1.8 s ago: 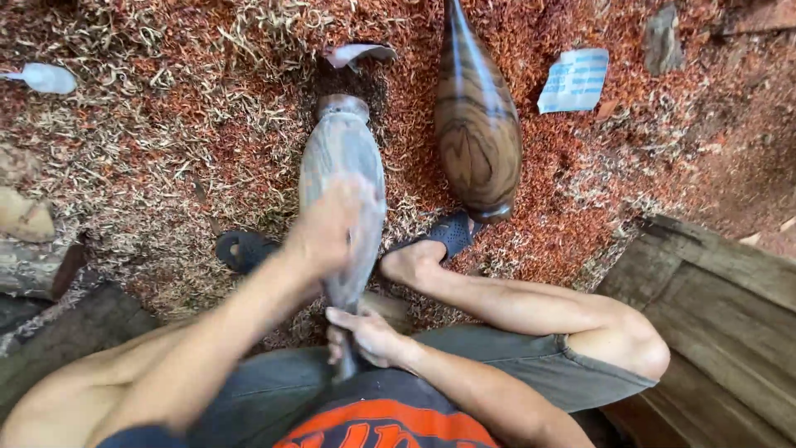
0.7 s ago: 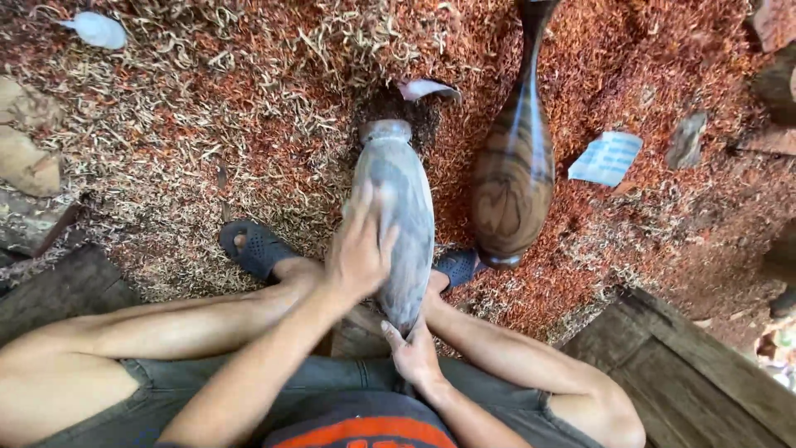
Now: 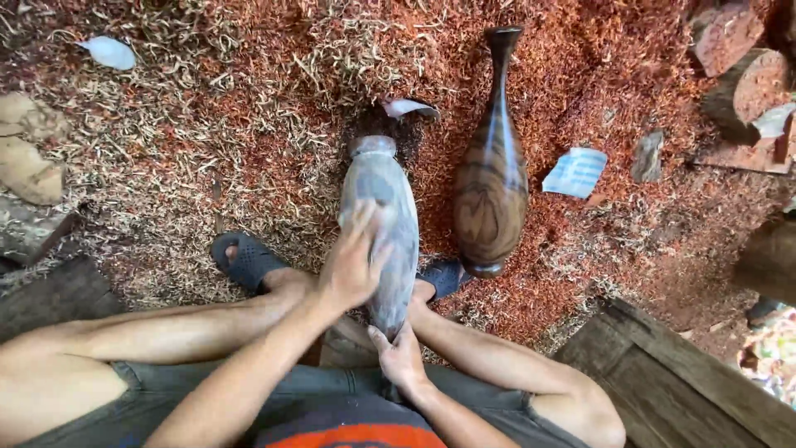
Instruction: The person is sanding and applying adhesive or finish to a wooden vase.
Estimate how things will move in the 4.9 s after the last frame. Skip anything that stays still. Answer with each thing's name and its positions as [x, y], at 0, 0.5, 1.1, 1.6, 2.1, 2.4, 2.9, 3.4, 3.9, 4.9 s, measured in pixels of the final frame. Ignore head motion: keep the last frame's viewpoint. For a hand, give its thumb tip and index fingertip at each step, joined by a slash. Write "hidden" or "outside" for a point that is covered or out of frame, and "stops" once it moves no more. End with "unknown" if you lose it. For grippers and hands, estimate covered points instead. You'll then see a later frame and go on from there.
pale dusty wooden vase: [386, 234] [385, 235] [379, 213] [382, 230] [377, 227] [385, 228] [382, 230] [385, 234] [384, 227] [381, 224]
small pale sandpaper piece: [373, 218] [369, 198] [385, 227] [389, 167] [385, 233] [378, 187] [374, 226] [370, 173] [368, 221] [382, 231]
left hand: [386, 224]/[371, 191] [392, 220]/[397, 200] [412, 242]/[391, 206] [410, 197]/[398, 179] [399, 242]/[395, 216] [392, 201]/[392, 179] [388, 208]/[386, 188] [388, 230]/[385, 197] [393, 225]/[370, 184] [388, 253]/[395, 228]

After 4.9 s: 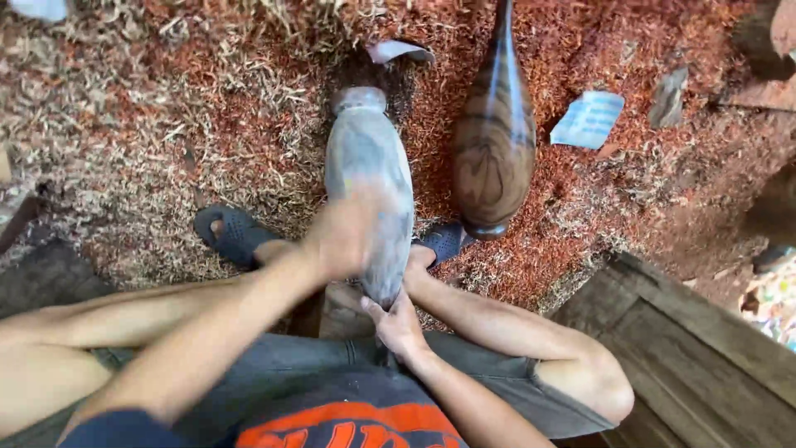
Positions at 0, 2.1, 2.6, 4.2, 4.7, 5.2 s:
pale dusty wooden vase: [373, 189] [372, 200] [370, 196] [379, 234] [373, 206] [368, 182]
small pale sandpaper piece: [373, 199] [353, 113] [355, 114] [375, 308] [366, 268] [369, 270]
left hand: [381, 223]/[387, 194] [378, 160]/[382, 135] [378, 168]/[388, 154] [380, 310]/[393, 294] [388, 261]/[390, 239] [388, 281]/[398, 254]
right hand: [365, 299]/[381, 275] [352, 313]/[356, 314] [355, 296]/[357, 301] [365, 314]/[372, 291] unknown

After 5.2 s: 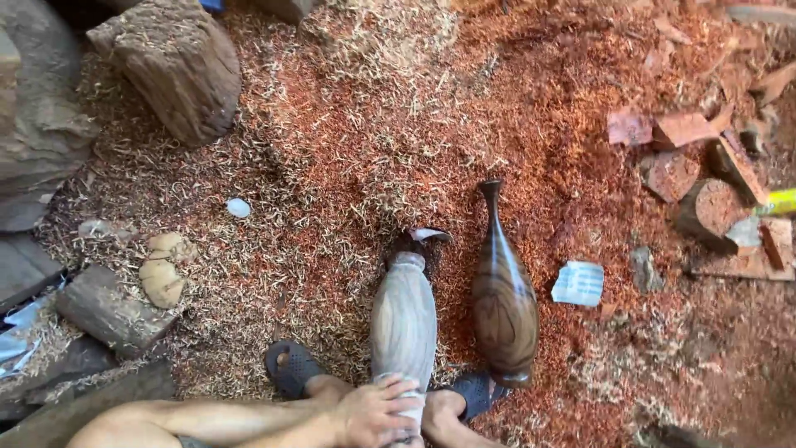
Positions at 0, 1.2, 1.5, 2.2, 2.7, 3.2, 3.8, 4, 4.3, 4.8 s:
small pale sandpaper piece: [398, 396] [403, 267] [400, 409] [397, 278] [400, 282] [423, 334] [408, 396] [404, 280] [405, 375] [418, 361]
left hand: [414, 408]/[423, 383] [407, 288]/[419, 285] [406, 377]/[415, 370] [404, 320]/[418, 307] [413, 322]/[426, 309] [421, 358]/[431, 346] [400, 387]/[422, 376] [409, 324]/[427, 316] [403, 380]/[419, 368] [415, 361]/[421, 350]
right hand: [428, 435]/[431, 425] [408, 388]/[412, 381] [393, 410]/[396, 402] [377, 439]/[385, 425] [381, 447]/outside [381, 444]/outside outside [375, 447]/[381, 443] [377, 447]/[383, 433] [379, 446]/[385, 444]

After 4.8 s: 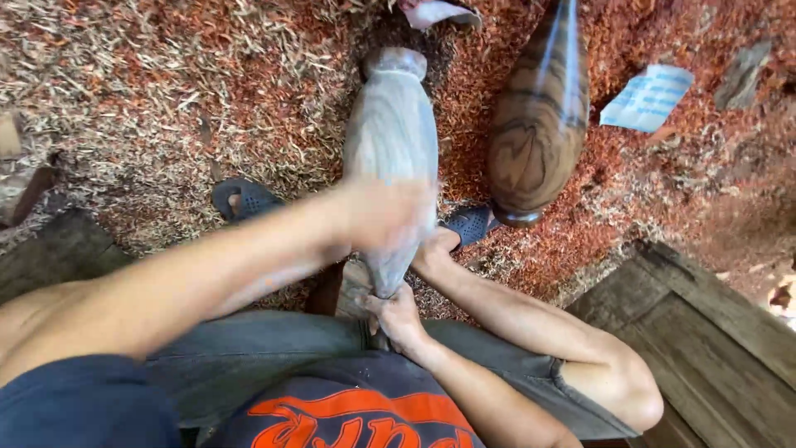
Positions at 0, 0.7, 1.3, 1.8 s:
small pale sandpaper piece: [408, 214] [394, 165] [403, 256] [411, 198]
left hand: [405, 216]/[412, 199] [397, 223]/[416, 198] [399, 244]/[425, 226] [406, 223]/[428, 192]

